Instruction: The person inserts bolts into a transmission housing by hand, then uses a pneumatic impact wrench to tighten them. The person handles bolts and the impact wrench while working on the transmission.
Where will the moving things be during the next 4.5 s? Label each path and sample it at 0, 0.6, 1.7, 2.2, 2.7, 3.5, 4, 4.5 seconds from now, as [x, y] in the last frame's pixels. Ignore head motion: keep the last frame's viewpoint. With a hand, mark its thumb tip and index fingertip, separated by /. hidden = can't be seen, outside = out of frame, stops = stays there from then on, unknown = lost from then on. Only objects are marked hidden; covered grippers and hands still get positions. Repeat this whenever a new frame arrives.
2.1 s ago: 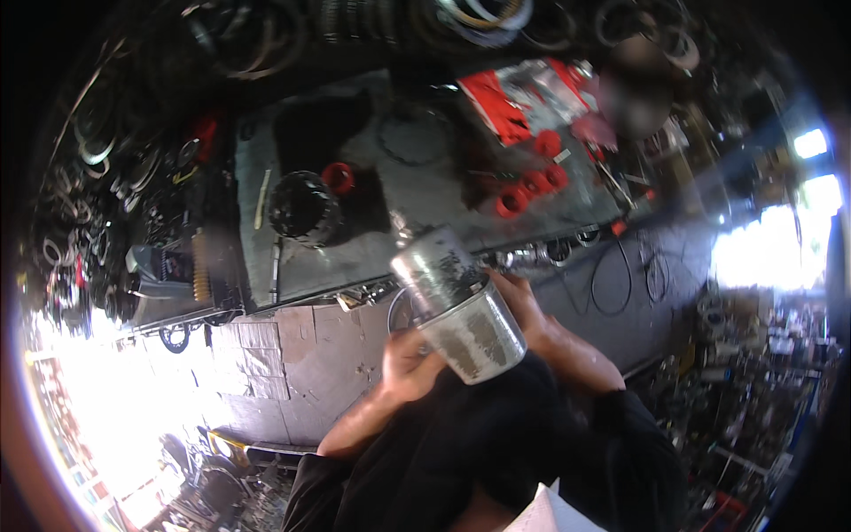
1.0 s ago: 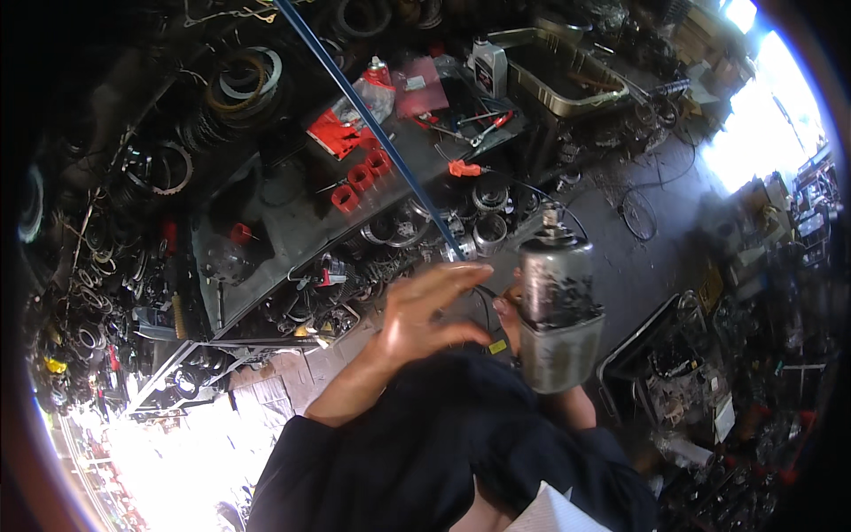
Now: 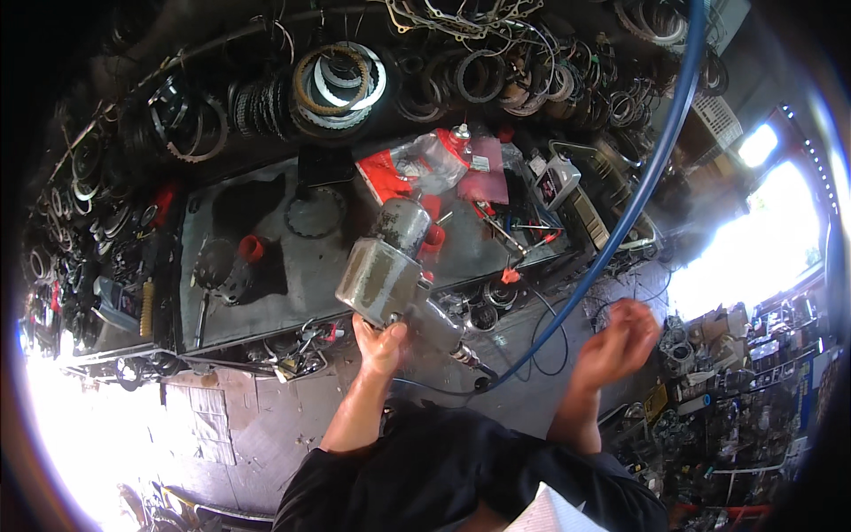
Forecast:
silver pneumatic impact wrench: [391, 259] [522, 233] [675, 406] [708, 417] [710, 421] [713, 438] [717, 422] [716, 423]
left hand: [401, 322]/[389, 281] [487, 265]/[484, 241] [675, 408]/[678, 399] [709, 393]/[709, 392] [717, 397]/[716, 395] [724, 409]/[722, 409] [730, 392]/[727, 392] [728, 395]/[725, 394]
right hand: [580, 310]/[604, 283] [500, 272]/[516, 249] [649, 399]/[661, 391] [694, 396]/[701, 395] [701, 402]/[709, 404] [712, 418]/[710, 421] [717, 415]/[715, 415] [717, 420]/[714, 423]

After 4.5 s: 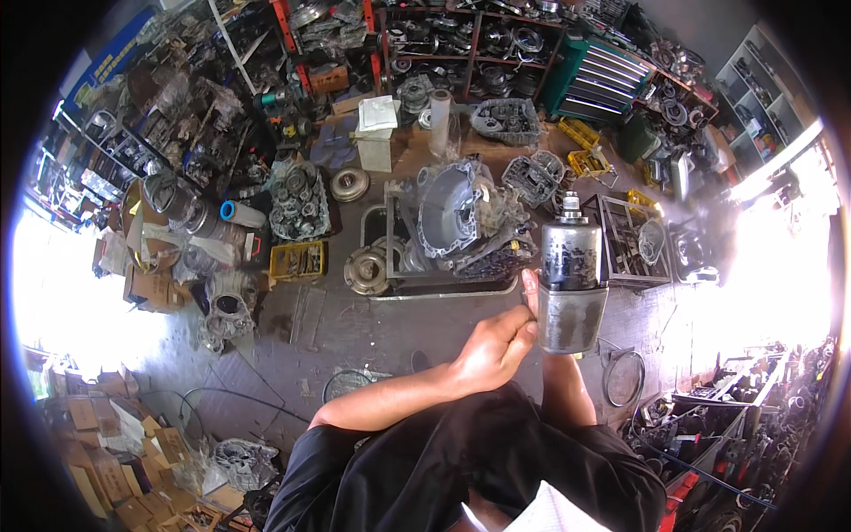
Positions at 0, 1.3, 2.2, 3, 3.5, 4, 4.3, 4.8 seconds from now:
silver pneumatic impact wrench: [572, 283] [590, 313] [548, 320] [540, 303] stops
left hand: [532, 329]/[524, 331] [512, 256]/[520, 272] [548, 267]/[552, 280] [534, 261]/[537, 271] stops
right hand: [535, 272]/[539, 270] [546, 318]/[557, 307] [524, 342]/[531, 333] [522, 317]/[529, 309] stops

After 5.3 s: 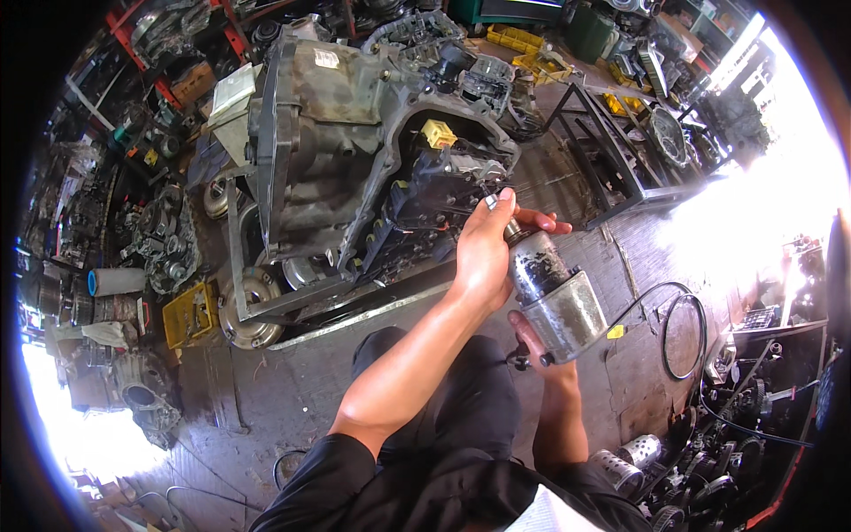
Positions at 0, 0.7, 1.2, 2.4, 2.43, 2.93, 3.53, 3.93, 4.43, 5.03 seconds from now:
silver pneumatic impact wrench: [553, 291] [551, 284] [545, 276] [523, 301] [524, 301] [514, 291] [502, 309] [502, 314] [497, 312] [493, 320]
left hand: [507, 188]/[521, 210] [501, 182]/[518, 204] [499, 176]/[517, 197] [480, 204]/[500, 224] [480, 205]/[497, 219] [470, 202]/[482, 216] [461, 228]/[475, 241] [461, 232]/[474, 244] [462, 226]/[471, 236] [453, 238]/[469, 245]
right hand: [512, 320]/[519, 303] [512, 316]/[520, 297] [507, 309]/[516, 292] [497, 331]/[505, 311] [498, 333]/[504, 311] [490, 322]/[499, 308] [482, 344]/[486, 330] [481, 347]/[486, 331] [484, 343]/[494, 332] [476, 348]/[486, 332]

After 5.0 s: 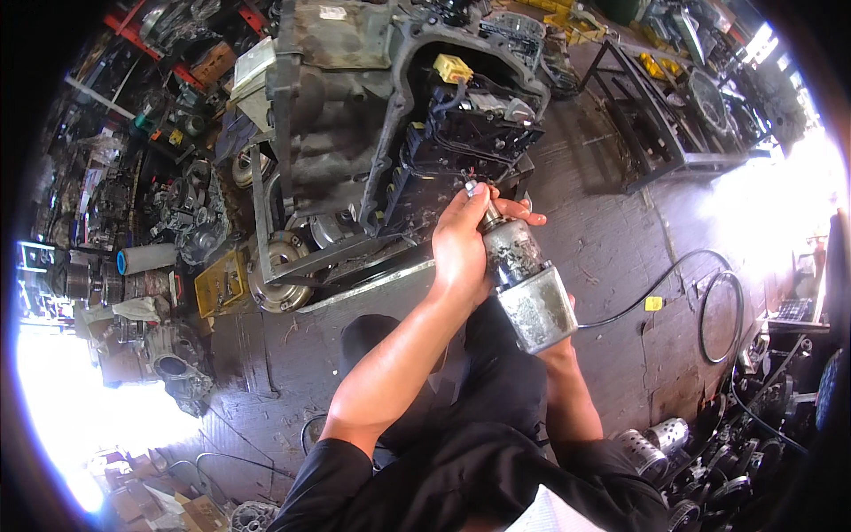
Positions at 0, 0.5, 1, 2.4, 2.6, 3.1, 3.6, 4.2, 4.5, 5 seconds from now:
silver pneumatic impact wrench: [524, 278] [515, 275] [519, 277] [496, 289] [494, 290] [500, 287] [490, 284] [489, 297] [482, 300] [471, 297]
left hand: [478, 186]/[497, 194] [473, 193]/[488, 201] [477, 198]/[492, 204] [453, 214]/[471, 218] [451, 216]/[469, 216] [457, 213]/[474, 214] [448, 208]/[465, 209] [448, 229]/[466, 227] [440, 232]/[456, 232] [431, 229]/[450, 227]
right hand: [506, 309]/[516, 292] [506, 304]/[510, 294] [504, 307]/[508, 296] [486, 318]/[492, 301] [483, 317]/[489, 299] [488, 316]/[495, 298] [484, 310]/[492, 283] [482, 324]/[489, 297] [479, 325]/[485, 300] [474, 321]/[479, 295]

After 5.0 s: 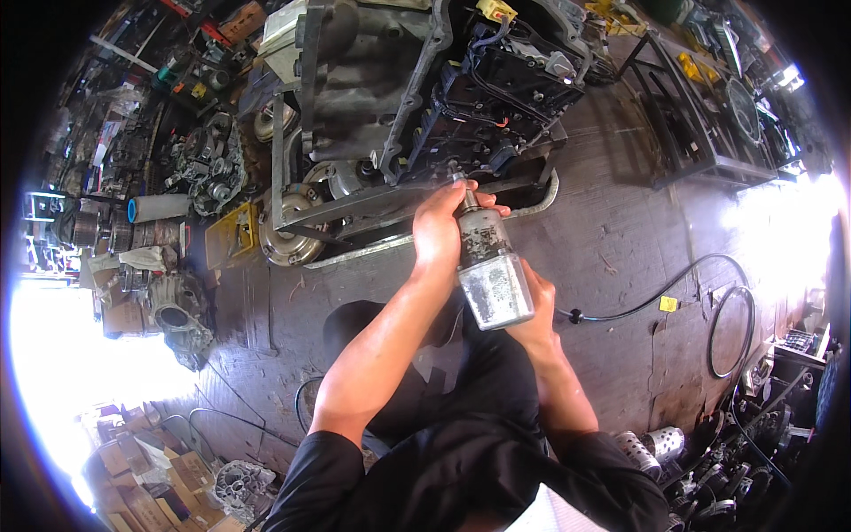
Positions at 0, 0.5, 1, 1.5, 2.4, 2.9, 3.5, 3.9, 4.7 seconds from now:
silver pneumatic impact wrench: [491, 261] [489, 252] [478, 243] [481, 271] [485, 272] [488, 264] [486, 255] [476, 278] [468, 270]
left hand: [456, 183]/[476, 184] [455, 176]/[474, 179] [448, 168]/[471, 172] [447, 194]/[470, 194] [451, 195]/[474, 195] [452, 186]/[475, 189] [453, 182]/[474, 184] [442, 207]/[462, 207] [437, 198]/[457, 199]
right hand: [491, 288]/[500, 260] [488, 279]/[499, 255] [491, 272]/[501, 249] [497, 292]/[506, 256] [489, 297]/[496, 268] [485, 293]/[495, 264] [474, 296]/[490, 259] [471, 309]/[484, 276] [463, 300]/[478, 270]

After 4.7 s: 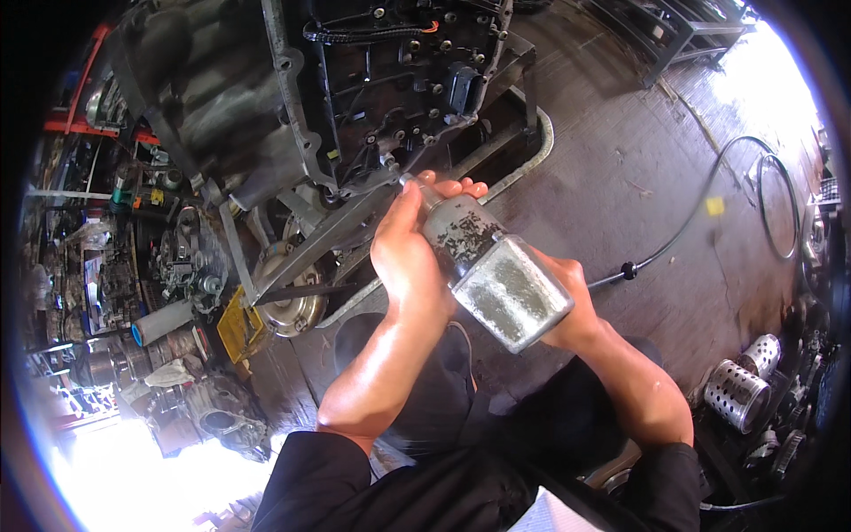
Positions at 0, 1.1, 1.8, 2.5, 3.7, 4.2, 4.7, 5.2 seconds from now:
silver pneumatic impact wrench: [488, 263] [518, 235] [508, 236] [499, 225] [536, 212] [527, 207] [520, 200] [550, 195]
left hand: [405, 187]/[432, 177] [446, 154]/[472, 154] [439, 156]/[461, 152] [433, 149]/[455, 142] [459, 133]/[484, 125] [452, 128]/[478, 120] [441, 122]/[475, 120] [462, 111]/[497, 109]
right hand: [499, 304]/[501, 257] [516, 285]/[523, 237] [510, 273]/[515, 232] [503, 265]/[507, 222] [528, 265]/[537, 240] [524, 269]/[523, 228] [515, 261]/[525, 238] [531, 247]/[537, 215]

